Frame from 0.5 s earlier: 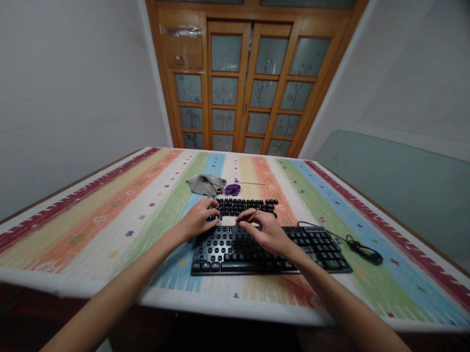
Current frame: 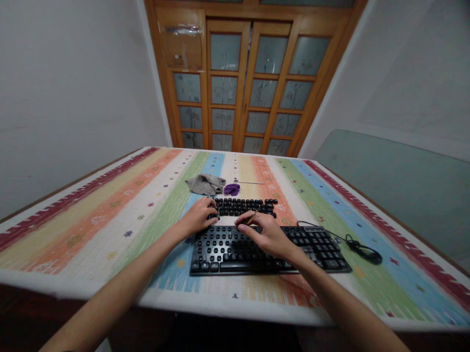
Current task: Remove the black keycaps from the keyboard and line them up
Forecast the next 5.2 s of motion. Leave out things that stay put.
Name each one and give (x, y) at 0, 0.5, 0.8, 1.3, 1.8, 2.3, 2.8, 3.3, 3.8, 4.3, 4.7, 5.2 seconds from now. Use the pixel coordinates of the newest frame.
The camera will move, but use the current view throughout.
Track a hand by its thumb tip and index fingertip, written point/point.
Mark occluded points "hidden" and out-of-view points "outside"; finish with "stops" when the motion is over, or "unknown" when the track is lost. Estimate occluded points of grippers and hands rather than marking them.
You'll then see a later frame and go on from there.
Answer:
metal keycap puller: (246, 218) (246, 220) (246, 227) (243, 235) (238, 239) (224, 234) (237, 219) (245, 216) (247, 217) (248, 217) (248, 220) (246, 226)
black keycap: hidden hidden hidden hidden (226, 257) (227, 248) (229, 240) (232, 230) (228, 229) (222, 218) stops
left hand: (217, 220)/(217, 218) (215, 219)/(217, 217) (215, 220)/(217, 218) (216, 220)/(217, 219) (218, 220)/(219, 220) (222, 230)/(220, 230) (222, 231)/(224, 229) (233, 243)/(232, 236) (231, 237)/(230, 234) (222, 222)/(222, 221) (220, 219)/(219, 219) (220, 218)/(220, 219)
right hand: (240, 226)/(237, 228) (239, 229)/(237, 230) (238, 237)/(235, 238) (234, 246)/(231, 246) (230, 251)/(228, 250) (221, 246)/(222, 247) (228, 224)/(232, 230) (240, 223)/(238, 224) (241, 224)/(238, 225) (242, 223)/(241, 225) (242, 227)/(240, 229) (240, 236)/(237, 236)

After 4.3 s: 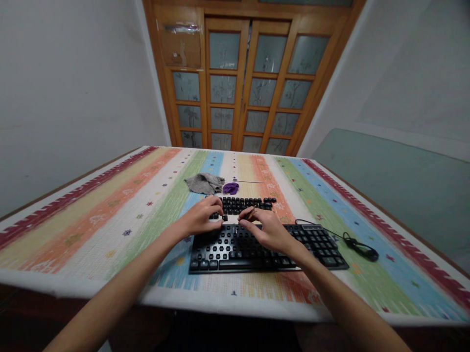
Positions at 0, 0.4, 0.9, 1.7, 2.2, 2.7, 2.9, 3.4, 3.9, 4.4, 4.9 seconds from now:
metal keycap puller: (247, 215) (247, 218) (245, 225) (248, 233) (229, 237) (240, 221) (247, 214) (248, 215) (250, 217) (252, 215) (255, 216)
black keycap: hidden hidden (232, 254) (232, 254) (233, 248) (234, 242) (239, 231) (239, 228) (236, 230) (236, 227) (230, 216)
left hand: (221, 221)/(221, 220) (219, 218)/(218, 218) (219, 217)/(219, 218) (224, 221)/(223, 221) (227, 229)/(224, 229) (229, 228)/(227, 228) (232, 232)/(231, 229) (237, 236)/(237, 230) (236, 237)/(234, 232) (238, 233)/(237, 228) (230, 220)/(231, 218)
right hand: (241, 221)/(240, 223) (241, 226)/(239, 227) (238, 234)/(236, 235) (240, 243)/(237, 244) (226, 248)/(227, 248) (232, 226)/(235, 231) (240, 218)/(241, 223) (244, 222)/(241, 223) (247, 226)/(241, 226) (249, 222)/(243, 222) (251, 221)/(247, 221)

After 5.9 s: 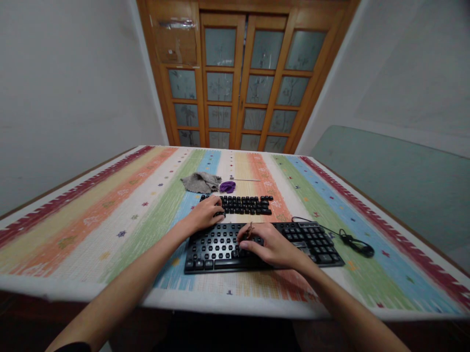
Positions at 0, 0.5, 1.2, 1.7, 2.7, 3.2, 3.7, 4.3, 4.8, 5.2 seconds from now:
metal keycap puller: (248, 232) (247, 234) (236, 228) (250, 213) (257, 214) (259, 213) (260, 213) (261, 217) (262, 220) (262, 231)
black keycap: (234, 253) (234, 253) (234, 250) (241, 231) (244, 225) (239, 224) (231, 214) stops
left hand: (223, 217)/(222, 216) (226, 220)/(226, 220) (228, 227)/(227, 228) (233, 230)/(235, 226) (240, 236)/(242, 225) (237, 231)/(239, 230) (228, 218)/(228, 218) (227, 216)/(227, 217) (225, 213)/(227, 212) (223, 225)/(228, 221)
right hand: (241, 243)/(239, 244) (240, 245)/(237, 246) (231, 237)/(233, 238) (243, 220)/(242, 224) (253, 223)/(248, 222) (251, 221)/(247, 220) (253, 219)/(250, 219) (254, 224)/(249, 224) (253, 227)/(249, 227) (253, 238)/(250, 240)

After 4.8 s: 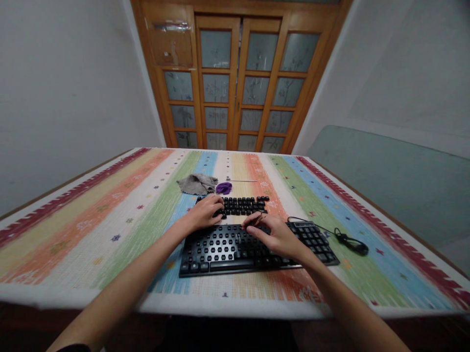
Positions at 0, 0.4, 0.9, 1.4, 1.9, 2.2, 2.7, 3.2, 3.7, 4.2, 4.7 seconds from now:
metal keycap puller: (257, 221) (257, 232) (250, 235) (239, 242) (244, 219) (251, 217) (258, 218) (260, 219) (264, 223) (266, 227) (265, 230)
black keycap: (236, 255) (236, 255) (236, 255) (237, 249) (237, 243) (239, 232) (241, 234) (237, 224) (230, 216) stops
left hand: (221, 215)/(223, 213) (218, 227)/(224, 223) (226, 250)/(227, 242) (226, 251)/(227, 242) (227, 249)/(228, 241) (237, 249)/(240, 230) (240, 243)/(241, 234) (234, 228)/(235, 225) (228, 218)/(228, 217) stops
right hand: (248, 228)/(245, 228) (249, 240)/(246, 241) (242, 246)/(239, 247) (235, 252)/(235, 255) (236, 228)/(236, 231) (246, 226)/(241, 226) (252, 227)/(247, 228) (254, 225)/(251, 228) (258, 230)/(255, 232) (258, 234)/(254, 235) (257, 237)/(254, 239)

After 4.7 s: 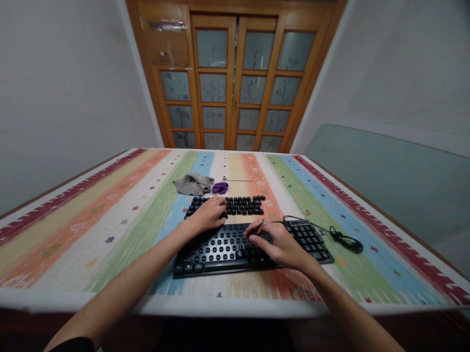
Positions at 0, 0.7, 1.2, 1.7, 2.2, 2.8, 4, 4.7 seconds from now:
metal keycap puller: (258, 230) (257, 236) (253, 243) (243, 229) (250, 211) (254, 202) (258, 204) (264, 217)
black keycap: (239, 254) (239, 254) (238, 252) (238, 250) (240, 230) (238, 220) (232, 214) (230, 214)
left hand: (223, 218)/(223, 217) (225, 227)/(226, 226) (224, 239)/(224, 237) (224, 239)/(223, 237) (228, 238)/(229, 234) (239, 227)/(238, 222) (230, 218)/(230, 217) (228, 218)/(227, 218)
right hand: (250, 236)/(247, 238) (250, 244)/(245, 245) (246, 252)/(240, 252) (239, 237)/(237, 240) (243, 216)/(243, 221) (247, 208)/(244, 213) (250, 210)/(247, 212) (255, 224)/(252, 227)

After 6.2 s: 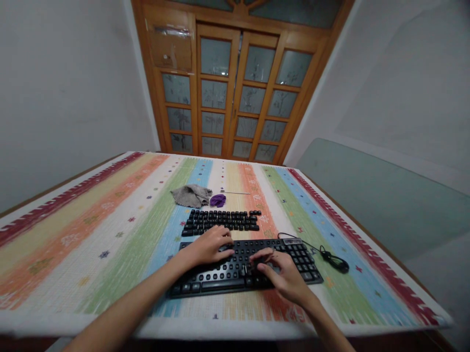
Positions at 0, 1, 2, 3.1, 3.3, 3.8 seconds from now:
metal keycap puller: (266, 258) (250, 257) (259, 236) (265, 240) (268, 241) (270, 244)
black keycap: (243, 272) hidden (246, 248) (235, 232) (234, 232) (232, 231)
left hand: (233, 252)/(232, 247) (232, 258)/(231, 254) (245, 265)/(249, 244) (233, 235)/(234, 233) stops
right hand: (258, 263)/(253, 263) (247, 265)/(243, 267) (256, 241)/(251, 240) (257, 243)/(253, 244) (259, 244)/(255, 246) (262, 248)/(259, 249)

